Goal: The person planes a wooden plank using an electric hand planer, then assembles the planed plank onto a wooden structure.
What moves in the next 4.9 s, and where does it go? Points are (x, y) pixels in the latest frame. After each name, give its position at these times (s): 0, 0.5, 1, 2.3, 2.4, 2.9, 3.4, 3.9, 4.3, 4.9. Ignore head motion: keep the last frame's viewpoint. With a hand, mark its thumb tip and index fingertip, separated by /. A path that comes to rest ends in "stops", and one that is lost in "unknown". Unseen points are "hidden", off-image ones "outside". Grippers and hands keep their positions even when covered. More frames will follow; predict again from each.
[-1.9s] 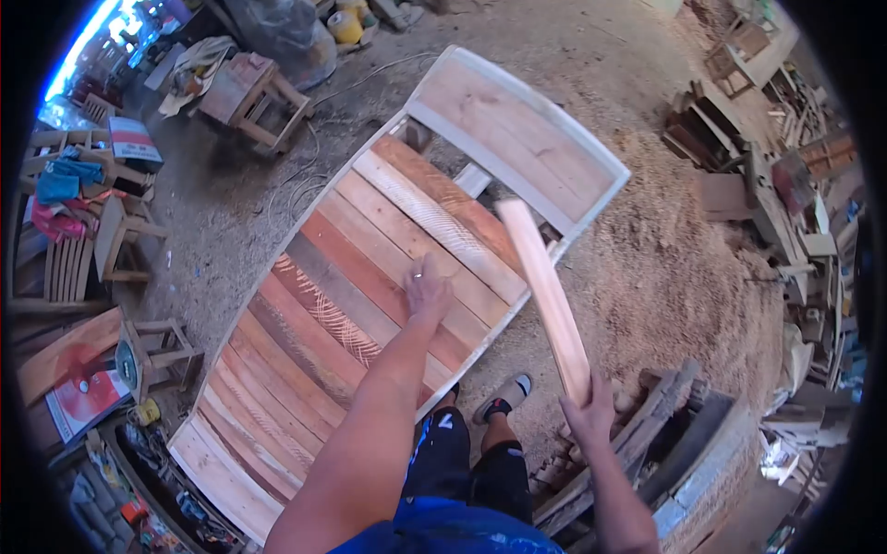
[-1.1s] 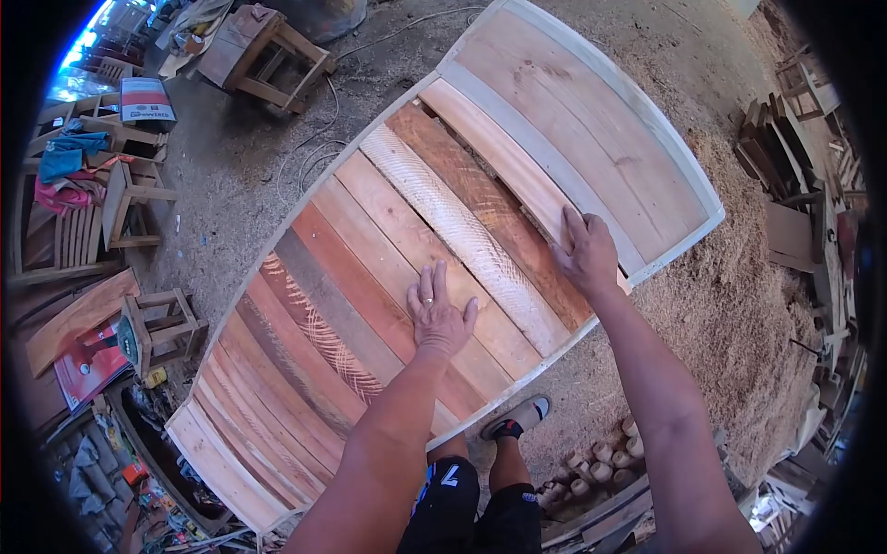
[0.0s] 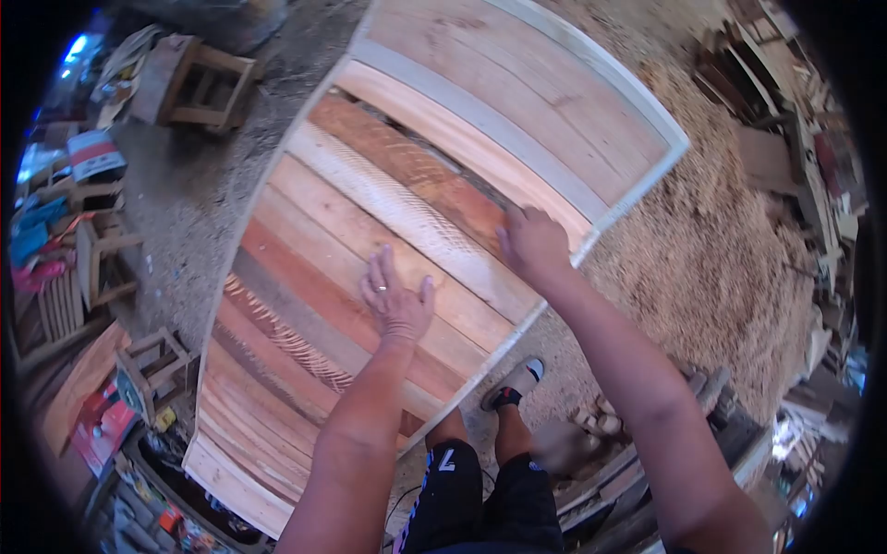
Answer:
orange-brown wooden plank: (425, 177) (413, 176) (689, 447) outside outside outside outside outside outside outside
left hand: (427, 279)/(386, 253) (430, 280)/(388, 249) (386, 309)/(376, 298) outside outside outside outside outside outside outside
right hand: (500, 231)/(513, 216) (504, 250)/(518, 246) (645, 546)/(645, 543) outside outside outside outside outside outside outside

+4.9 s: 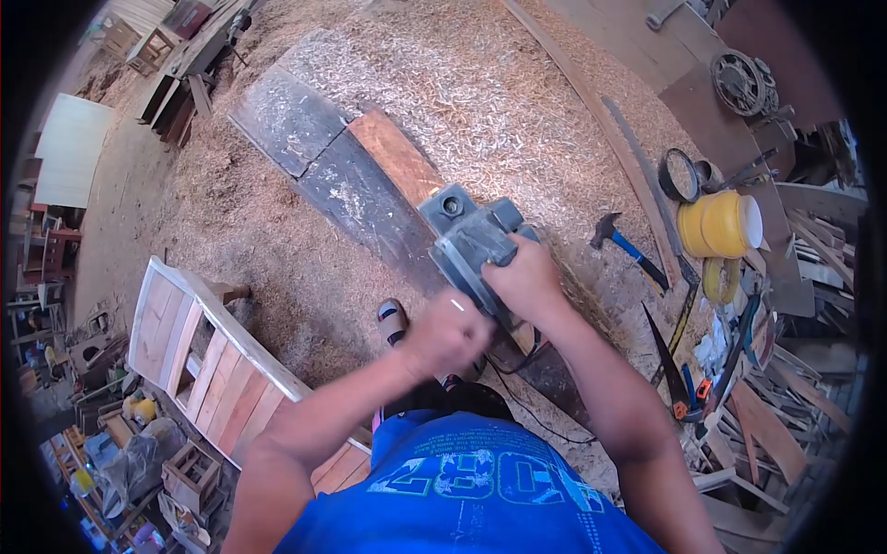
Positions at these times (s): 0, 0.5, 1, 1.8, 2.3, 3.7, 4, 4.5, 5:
orange-brown wooden plank: (441, 208) (452, 230) (453, 223) (432, 217) (455, 227) (449, 221) stops
grey electric hand planer: (475, 245) (400, 160) (364, 122) (480, 265) (557, 363) (442, 209) (423, 184) (369, 128) (345, 106)
left hand: (482, 323)/(472, 335) (534, 303)/(543, 281) (535, 296)/(540, 288) (438, 322)/(435, 330) (420, 174)/(392, 165) (313, 173)/(310, 188) (313, 174)/(305, 186) (313, 174)/(304, 179) (318, 176)/(300, 179)
right hand: (487, 263)/(494, 251) (406, 163)/(416, 161) (360, 113)/(372, 114) (497, 285)/(504, 259) (572, 397)/(579, 382) (452, 216)/(460, 207) (432, 188)/(440, 184) (373, 121)/(385, 119) (341, 98)/(355, 93)

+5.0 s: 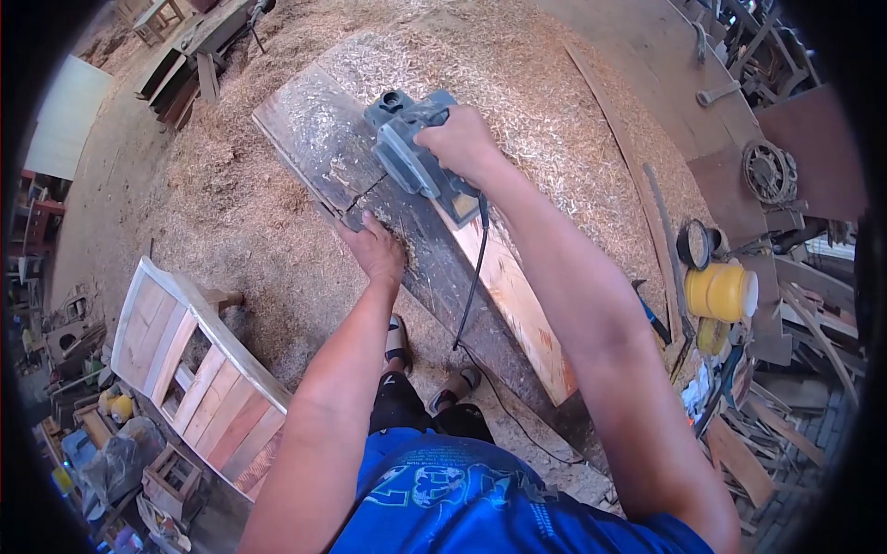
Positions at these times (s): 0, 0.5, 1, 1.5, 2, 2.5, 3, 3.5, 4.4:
orange-brown wooden plank: (499, 271) (499, 271) (508, 298) (502, 318) (500, 302) (500, 300) (499, 293) (512, 308) (497, 288)
grey electric hand planer: (419, 145) (599, 377) (647, 366) (643, 371) (645, 392) (591, 439) (583, 403) (555, 353) (455, 175)
left hand: (367, 213)/(341, 211) (399, 218)/(353, 213) (516, 246)/(468, 224) (490, 281)/(456, 245) (474, 227)/(455, 214) (459, 214)/(449, 212) (459, 213)/(447, 208) (443, 220)/(443, 225) (546, 409)/(542, 403)
right hand: (419, 137)/(429, 131) (614, 381)/(616, 372) (656, 366)/(658, 367) (656, 370)/(656, 368) (647, 398)/(651, 392) (599, 476)/(605, 467) (592, 438)/(596, 428) (571, 376)/(569, 358) (453, 157)/(463, 167)

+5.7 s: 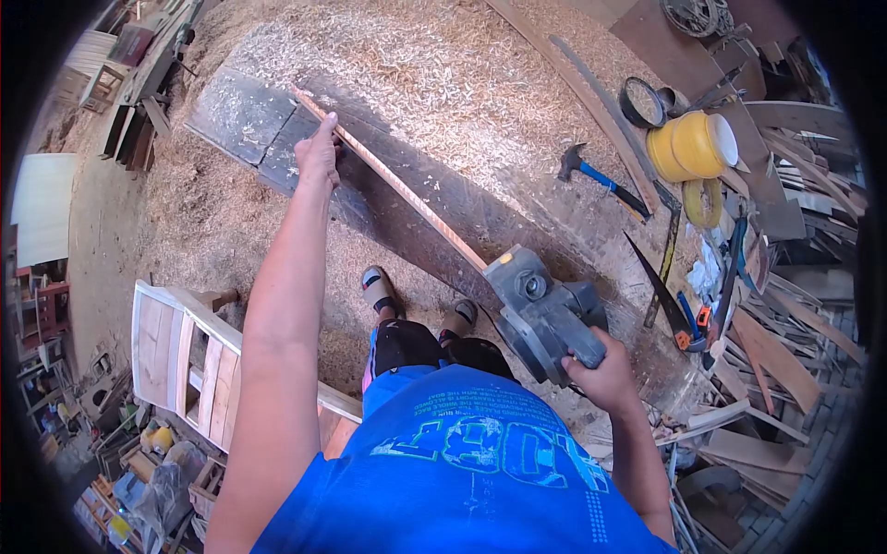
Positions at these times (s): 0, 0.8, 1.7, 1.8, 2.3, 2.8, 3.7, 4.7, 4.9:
grey electric hand planer: (549, 316) (452, 223) (296, 83) (289, 79) (432, 124) (614, 227) (611, 228) (594, 292) (567, 325)
left hand: (336, 110)/(339, 126) (334, 112)/(338, 122) (308, 334)/(316, 352) (305, 337)/(314, 352) (312, 266)/(308, 258) (387, 163)/(353, 165) (370, 171)/(345, 158) (341, 119)/(335, 124) (339, 120)/(333, 125)
right hand: (566, 363)/(574, 350) (476, 245)/(478, 229) (293, 73)/(299, 76) (283, 66)/(290, 68) (443, 125)/(451, 114) (623, 218)/(627, 218) (626, 217)/(627, 220) (613, 321)/(617, 305) (586, 370)/(590, 351)

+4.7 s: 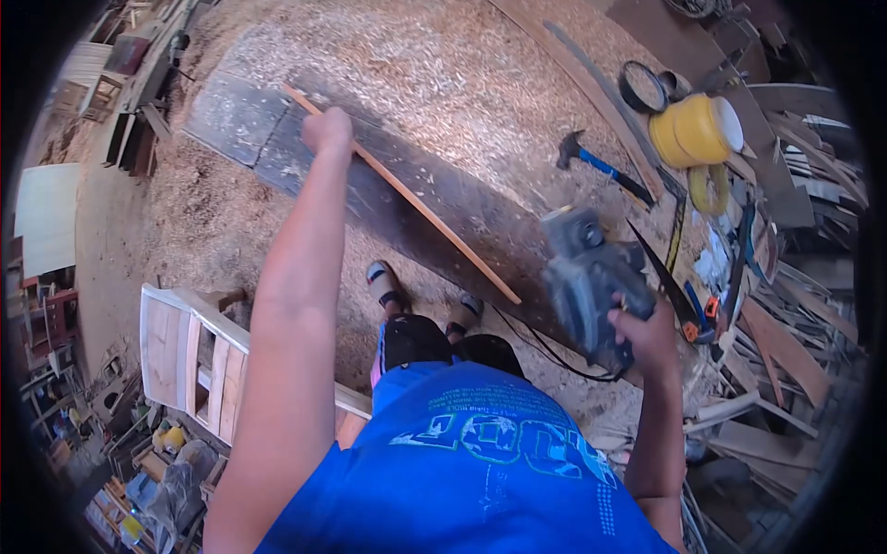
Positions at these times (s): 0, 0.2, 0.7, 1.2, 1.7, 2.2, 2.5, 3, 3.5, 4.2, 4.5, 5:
orange-brown wooden plank: (402, 190) (400, 191) (392, 180) (390, 174) (394, 177) (389, 176) (385, 171) (361, 175) (398, 182) (344, 176) (383, 171) (421, 112)
grey electric hand planer: (593, 284) (565, 319) (541, 300) (467, 225) (507, 279) (516, 302) (458, 240) (360, 165) (283, 103) (392, 112) (597, 235) (615, 301)
left hand: (332, 116)/(328, 121) (330, 117)/(326, 122) (334, 116)/(328, 123) (334, 116)/(330, 122) (335, 115)/(325, 121) (334, 115)/(330, 122) (334, 117)/(328, 123) (417, 293)/(414, 291) (503, 282)/(501, 279) (411, 294)/(412, 278) (390, 196)/(388, 187) (419, 137)/(419, 119)
right hand: (613, 314)/(618, 297) (585, 365)/(590, 345) (560, 352)/(568, 336) (479, 260)/(488, 243) (530, 333)/(536, 302) (539, 355)/(550, 337) (480, 293)/(489, 275) (368, 169)/(377, 161) (282, 93)/(292, 94) (409, 117)/(418, 105) (611, 244)/(616, 231) (633, 304)/(636, 297)

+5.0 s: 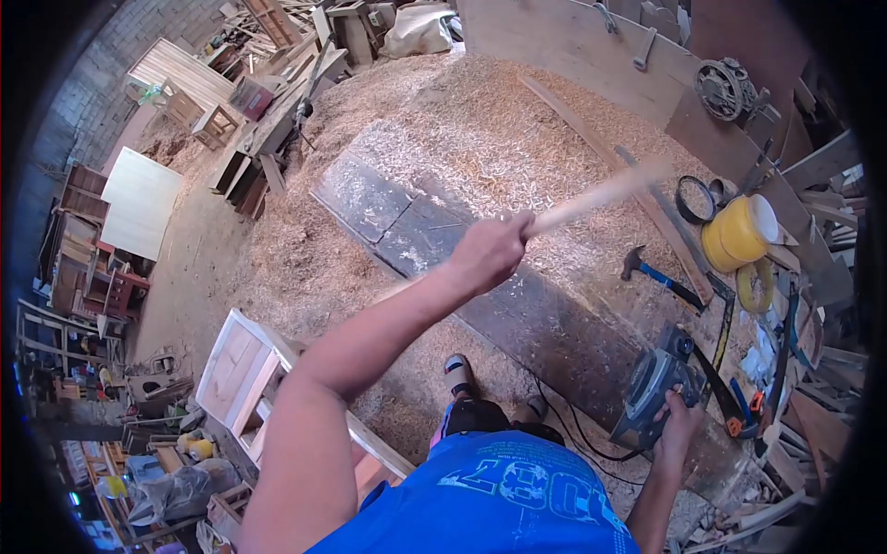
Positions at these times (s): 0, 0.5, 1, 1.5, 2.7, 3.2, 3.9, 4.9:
orange-brown wooden plank: (524, 230) (489, 290) (496, 293) (502, 295) (489, 276) (478, 269) (504, 290) (477, 271)
grey electric hand planer: (658, 388) (639, 372) (616, 368) (609, 392) (537, 312) (492, 264) (434, 203) (547, 285)
left hand: (519, 247)/(520, 234) (487, 270)/(463, 254) (460, 236)/(430, 221) (447, 216)/(441, 219) (450, 220)/(438, 219) (497, 331)/(491, 332) (559, 375)/(562, 366) (440, 209)/(415, 215)
right hand: (673, 390)/(677, 384) (647, 381)/(652, 372) (624, 390)/(630, 379) (619, 431)/(627, 419) (550, 333)/(556, 321) (503, 268)/(509, 262) (436, 191)/(442, 195) (562, 303)/(567, 288)

